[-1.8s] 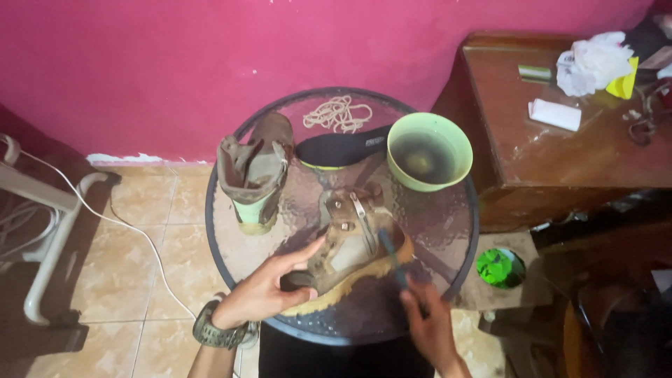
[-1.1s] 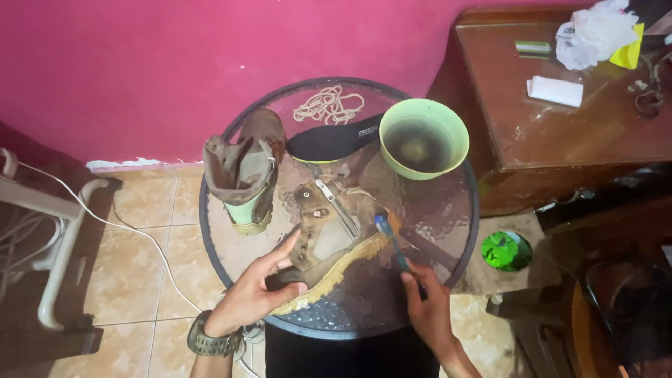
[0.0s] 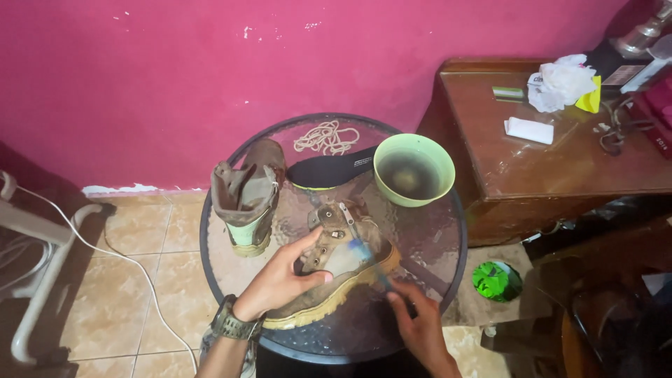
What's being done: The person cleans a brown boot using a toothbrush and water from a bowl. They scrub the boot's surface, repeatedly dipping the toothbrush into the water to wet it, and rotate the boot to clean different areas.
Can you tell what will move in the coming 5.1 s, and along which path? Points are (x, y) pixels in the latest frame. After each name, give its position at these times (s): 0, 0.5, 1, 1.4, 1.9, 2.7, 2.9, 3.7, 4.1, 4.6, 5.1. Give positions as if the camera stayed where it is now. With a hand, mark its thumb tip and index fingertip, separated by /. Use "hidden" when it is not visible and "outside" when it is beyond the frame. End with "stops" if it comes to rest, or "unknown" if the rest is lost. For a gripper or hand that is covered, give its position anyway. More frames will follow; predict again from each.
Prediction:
brown boot with tan sole and side zipper: (336, 267) (336, 272) (338, 276) stops
blue toothbrush: (378, 273) (374, 264) (392, 264) (355, 286) (372, 273) (369, 280) (367, 276) (384, 258) (386, 257) (397, 254) (388, 262)
left hand: (332, 278)/(321, 225) (331, 284)/(327, 232) (334, 288)/(328, 236) (335, 287)/(324, 234) (341, 292)/(331, 238) (342, 295)/(332, 237) (343, 293)/(332, 238) (340, 295)/(337, 243) (340, 295)/(332, 242) (342, 292)/(335, 243) (335, 293)/(322, 242)
right hand: (392, 296)/(389, 283) (387, 287)/(385, 272) (400, 289)/(401, 283) (372, 309)/(370, 292) (384, 299)/(384, 283) (382, 302)/(383, 287) (380, 302)/(381, 287) (396, 280)/(394, 267) (397, 283)/(395, 268) (404, 283)/(403, 272) (395, 293)/(394, 283)

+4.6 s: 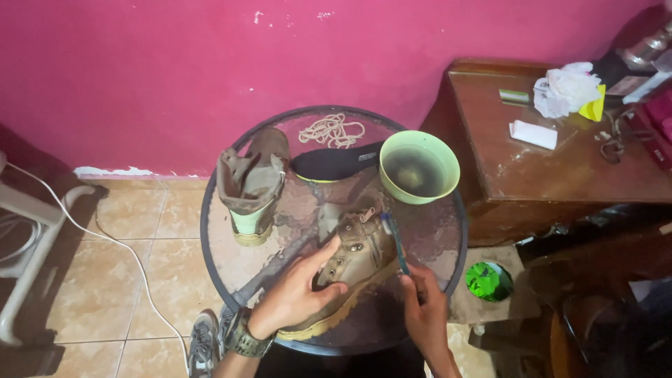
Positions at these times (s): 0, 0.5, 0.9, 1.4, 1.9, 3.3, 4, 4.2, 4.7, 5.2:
blue toothbrush: (400, 250) (391, 257) (379, 268) (371, 268) (437, 202) (456, 189) (437, 199) (445, 196) (454, 197) (451, 195)
left hand: (347, 285)/(341, 236) (339, 285)/(328, 235) (335, 276)/(318, 226) (329, 271)/(311, 222) (338, 281)/(321, 229) (337, 280)/(315, 232) (338, 282)/(314, 231) (336, 282)/(318, 233) (334, 280)/(315, 232) (335, 280)/(310, 229)
right hand: (407, 279)/(405, 268) (397, 289)/(396, 279) (389, 295)/(388, 286) (383, 297)/(382, 286) (442, 221)/(446, 200) (461, 216)/(460, 207) (445, 222)/(443, 213) (452, 221)/(451, 212) (460, 224)/(460, 212) (457, 225)/(456, 212)

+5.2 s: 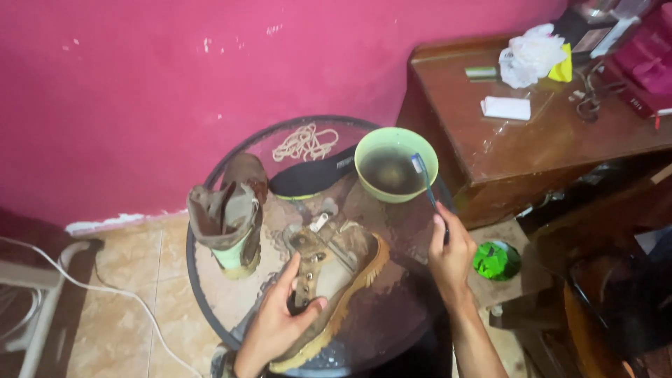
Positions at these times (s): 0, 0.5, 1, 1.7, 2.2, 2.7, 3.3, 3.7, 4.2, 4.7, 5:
brown boot with tan sole and side zipper: (329, 285) (329, 284) (325, 282) (322, 280) (322, 281) (318, 279) (310, 275) (321, 284) (330, 305) (324, 297) (311, 296)
blue toothbrush: (429, 189) (397, 248) (376, 269) (366, 278) (360, 282) (366, 287) (366, 276) (373, 283) (376, 293) (367, 281) (361, 279)
left hand: (325, 300)/(293, 251) (324, 299)/(299, 248) (319, 290)/(293, 243) (317, 291)/(289, 244) (317, 293)/(287, 247) (315, 291)/(285, 245) (307, 283)/(275, 240) (315, 297)/(285, 252) (338, 293)/(338, 284) (322, 276)/(312, 306) (302, 279)/(289, 276)
right hand: (440, 218)/(438, 205) (408, 266)/(402, 248) (390, 285)/(385, 278) (381, 298)/(377, 301) (372, 302)/(367, 295) (376, 307)/(371, 297) (385, 292)/(382, 293) (387, 299)/(384, 298) (389, 307)/(382, 302) (380, 297)/(376, 299) (375, 297)/(368, 289)

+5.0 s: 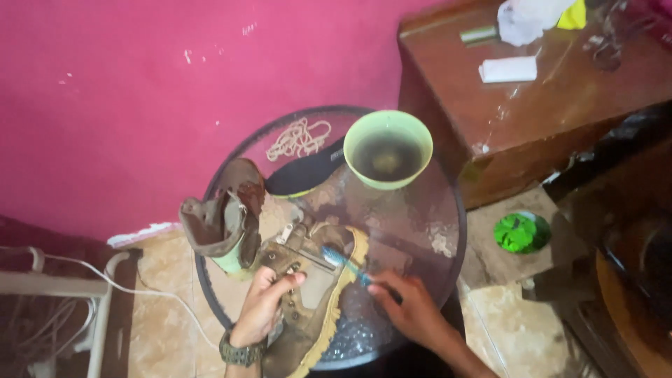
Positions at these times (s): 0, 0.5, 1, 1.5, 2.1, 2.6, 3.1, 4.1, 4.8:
brown boot with tan sole and side zipper: (311, 292) (302, 285) (303, 284) (306, 284) (305, 290) (321, 284) (317, 274) (312, 257) (324, 253)
blue toothbrush: (357, 272) (359, 264) (369, 251) (356, 255) (365, 246) (373, 237) (404, 161) (410, 159) (417, 168)
left hand: (299, 276)/(287, 274) (302, 263)/(292, 257) (300, 267)/(295, 258) (300, 269)/(292, 257) (300, 273)/(298, 253) (316, 281)/(312, 256) (308, 253)/(302, 252) (277, 220)/(288, 212) (312, 233)/(306, 220)
right hand: (372, 289)/(365, 281) (374, 280)/(371, 274) (385, 271)/(385, 262) (370, 278)/(368, 264) (378, 264)/(376, 255) (389, 257)/(385, 243) (418, 173)/(414, 168) (424, 184)/(421, 173) (430, 189)/(429, 180)

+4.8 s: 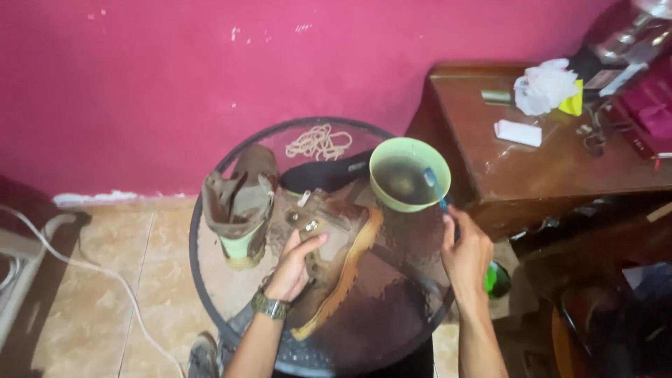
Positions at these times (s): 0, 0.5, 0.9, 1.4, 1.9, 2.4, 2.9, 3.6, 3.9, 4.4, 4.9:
brown boot with tan sole and side zipper: (329, 257) (334, 258) (332, 257) (333, 258) (330, 267) (334, 269) (335, 272) (337, 271) (340, 266) (339, 269) (338, 274)
blue toothbrush: (440, 196) (382, 226) (432, 189) (404, 222) (387, 233) (395, 235) (386, 239) (363, 247) (345, 252) (355, 231) (348, 220)
left hand: (323, 235)/(316, 221) (331, 243)/(326, 224) (328, 241)/(322, 221) (330, 241)/(322, 223) (327, 254)/(322, 230) (331, 254)/(327, 233) (334, 252)/(331, 236) (334, 254)/(330, 236) (335, 252)/(332, 237) (337, 250)/(333, 236) (340, 252)/(338, 234)
right hand: (448, 219)/(448, 210) (395, 245)/(390, 235) (438, 209)/(439, 207) (409, 229)/(411, 217) (393, 252)/(392, 252) (404, 258)/(403, 247) (396, 261)/(393, 256) (372, 270)/(372, 277) (367, 279)/(358, 271) (369, 251)/(369, 254) (361, 241)/(363, 246)

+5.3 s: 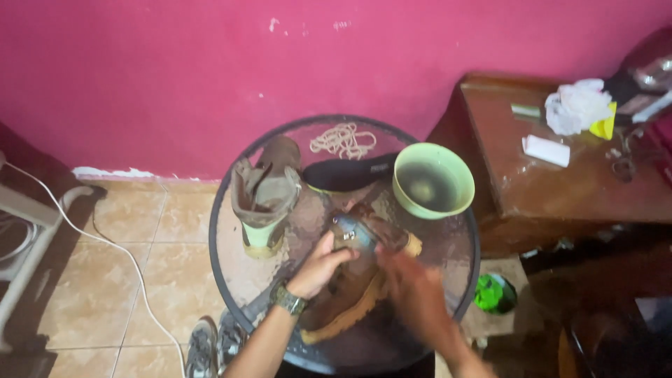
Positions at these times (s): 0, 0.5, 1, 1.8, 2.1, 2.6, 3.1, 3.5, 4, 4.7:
blue toothbrush: (369, 240) (395, 237) (390, 234) (400, 233) (401, 235) (397, 249) (393, 253) (390, 251) (398, 250) (396, 266)
right hand: (384, 268)/(374, 249) (405, 258)/(402, 247) (401, 254)/(398, 247) (403, 253)/(403, 252) (412, 256)/(407, 247) (408, 279)/(407, 262) (403, 276)/(399, 269) (399, 276)/(398, 273) (406, 278)/(404, 262) (407, 295)/(407, 306)

